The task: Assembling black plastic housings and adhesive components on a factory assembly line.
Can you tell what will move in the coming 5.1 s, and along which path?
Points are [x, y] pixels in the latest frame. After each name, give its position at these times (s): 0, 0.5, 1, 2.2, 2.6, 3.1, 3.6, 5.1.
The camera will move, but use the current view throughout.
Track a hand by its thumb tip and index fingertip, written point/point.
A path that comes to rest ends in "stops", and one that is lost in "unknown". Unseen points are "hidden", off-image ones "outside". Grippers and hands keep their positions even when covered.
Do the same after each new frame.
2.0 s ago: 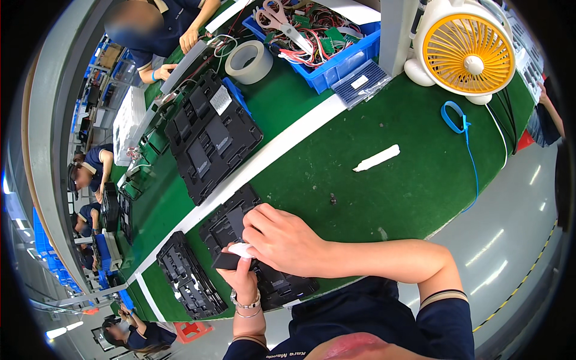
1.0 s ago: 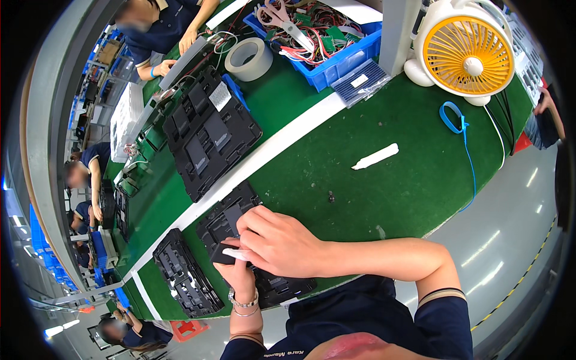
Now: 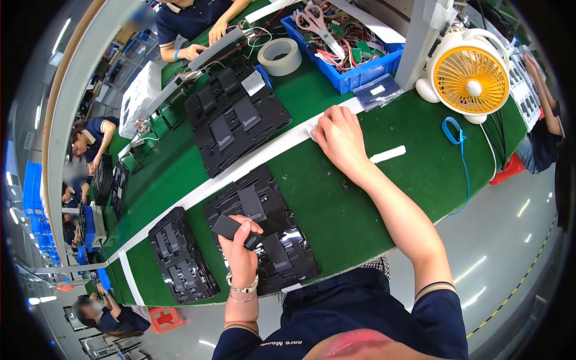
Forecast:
flat black battery: [234, 230] [232, 230] [232, 231] [261, 216] [264, 217] [266, 219] [262, 219] hidden
flat black battery: [251, 203] [251, 203] [251, 203] [251, 203] [251, 203] [251, 203] [251, 203] [237, 202]
left hand: [246, 224]/[244, 224] [245, 225]/[242, 223] [244, 225]/[242, 225] [277, 220]/[255, 202] [279, 220]/[257, 202] [279, 224]/[257, 200] [278, 224]/[262, 205] [236, 211]/[235, 204]
right hand: [317, 133]/[324, 129] [318, 126]/[324, 120] [319, 128]/[325, 118] [277, 213]/[279, 211] [279, 213]/[282, 215] [277, 215]/[281, 217] [277, 212]/[280, 217] [258, 191]/[245, 191]

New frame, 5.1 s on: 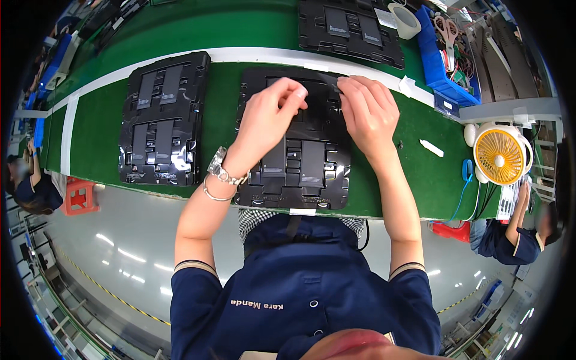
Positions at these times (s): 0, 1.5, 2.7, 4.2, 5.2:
flat black battery: [317, 88] [305, 108] [307, 111] [316, 95] [317, 94]
flat black battery: [274, 160] [274, 160] [274, 160] [274, 160] [300, 109]
left hand: [301, 95]/[299, 89] [323, 124]/[311, 97] [323, 129]/[314, 103] [303, 100]/[297, 123] [315, 127]/[305, 101]
right hand: [346, 94]/[343, 85] [332, 115]/[328, 114] [342, 104]/[329, 97] [320, 121]/[320, 102] [322, 118]/[319, 122]

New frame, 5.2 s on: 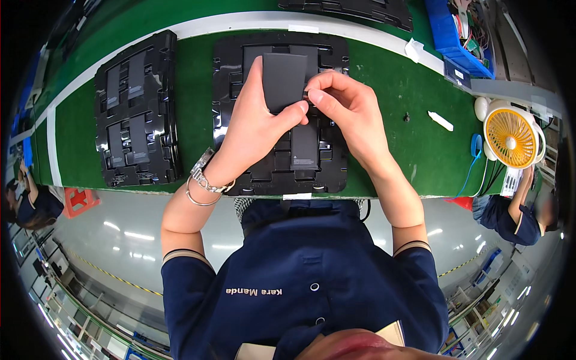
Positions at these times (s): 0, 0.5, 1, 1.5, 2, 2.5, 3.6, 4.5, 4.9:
flat black battery: [284, 84] [300, 95] [254, 146] [261, 158] stops
flat black battery: [304, 147] [304, 147] [307, 147] [310, 147] [287, 88] [278, 98] [292, 95] [296, 99] [322, 132]
left hand: [305, 104]/[290, 73] [316, 105]/[302, 79] [249, 44]/[253, 28] [284, 82]/[292, 94] [273, 90]/[281, 77] [294, 109]/[274, 76] [305, 111]/[289, 77] [314, 118]/[301, 83] [269, 111]/[250, 77]
right hand: [313, 93]/[309, 97] [322, 89]/[317, 66] [278, 130]/[267, 113] [319, 147]/[323, 133] [314, 106]/[324, 88] [305, 101]/[310, 107] [319, 100]/[310, 108] [318, 108]/[315, 103] [323, 112]/[320, 91]

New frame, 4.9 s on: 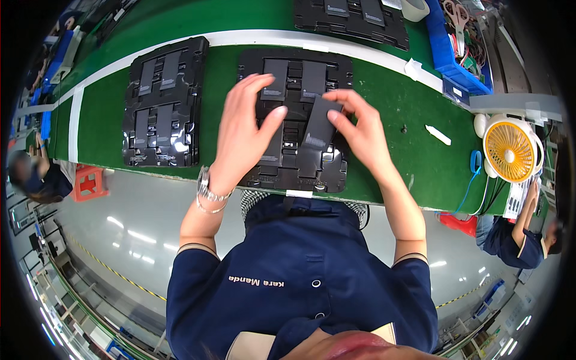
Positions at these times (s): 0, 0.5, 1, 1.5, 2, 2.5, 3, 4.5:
flat black battery: [320, 125] [195, 127] stops
black plastic tray: [293, 118] [292, 116] [285, 114] [188, 100] [162, 98] [163, 98] [167, 95] [167, 95]
black plastic tray with white label: [351, 12] [351, 12] [351, 12] [351, 12] [351, 12] [351, 12] [351, 12] outside
left hand: [281, 112]/[268, 82] [243, 133]/[230, 111] [225, 128]/[220, 109] [128, 129]/[132, 118] [115, 111]/[121, 104] [120, 107]/[118, 105] [119, 106]/[116, 103] outside/[291, 3]
right hand: [327, 118]/[326, 100] [338, 129]/[357, 107] [335, 130]/[351, 108] [336, 131]/[342, 111] [326, 141]/[334, 119] [317, 146]/[328, 123] [315, 151]/[324, 128] [327, 137]/[337, 127]

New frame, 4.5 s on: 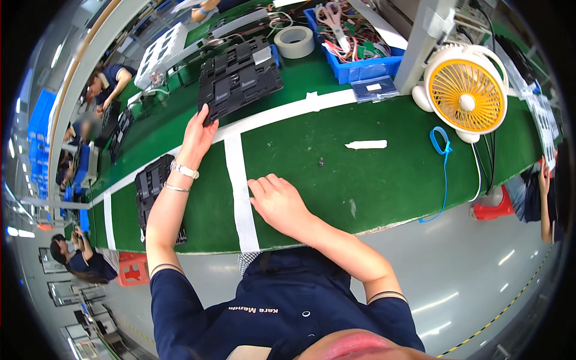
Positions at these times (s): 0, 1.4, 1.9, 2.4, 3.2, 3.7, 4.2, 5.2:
black plastic tray with white label: [239, 79] [148, 200] [134, 200] [127, 204] [164, 200] [168, 199] [175, 224] [208, 218]
left hand: [205, 106]/[210, 107] [130, 234]/[133, 229] [118, 234]/[119, 230] [120, 241]/[121, 236] [145, 234]/[141, 230] [147, 222]/[146, 225] [175, 256]/[179, 254] [209, 267]/[206, 247]
right hand: [256, 201]/[257, 190] [273, 196]/[263, 184] [272, 197]/[263, 185] [264, 201]/[255, 196] [266, 202]/[256, 197] [266, 205]/[256, 199] [262, 212]/[252, 207] [241, 211]/[245, 199]

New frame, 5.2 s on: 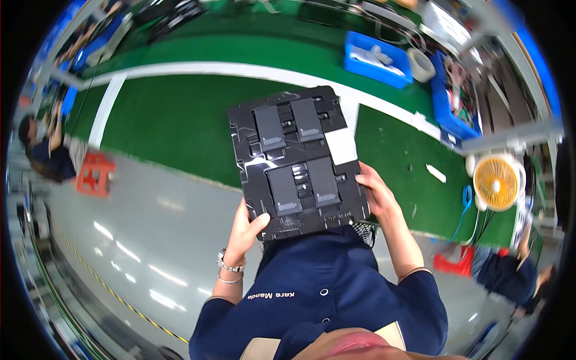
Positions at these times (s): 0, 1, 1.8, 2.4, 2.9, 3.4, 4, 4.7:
white cloth wipe: [419, 121] [419, 121] [419, 121] [419, 121] [419, 121] [416, 120] [413, 138] [398, 147]
black plastic tray with white label: [298, 162] [411, 230] [470, 267] [399, 184] [348, 166] stops
flat black battery: [269, 128] [269, 128] [269, 128] [269, 128] [269, 128] [337, 132] [339, 128] [345, 140]
left hand: [267, 216]/[260, 190] [368, 230]/[372, 202] [453, 271]/[440, 245] [346, 220]/[327, 195] [283, 170]/[273, 164] [330, 151]/[337, 123] [342, 134]/[331, 113] [367, 152]/[366, 148]
right hand: [357, 175]/[339, 162] [402, 275]/[406, 261] [467, 304]/[465, 293] [419, 226]/[420, 207] [375, 196]/[386, 196] [415, 124]/[421, 126] [407, 144]/[409, 143] [390, 152]/[390, 143]

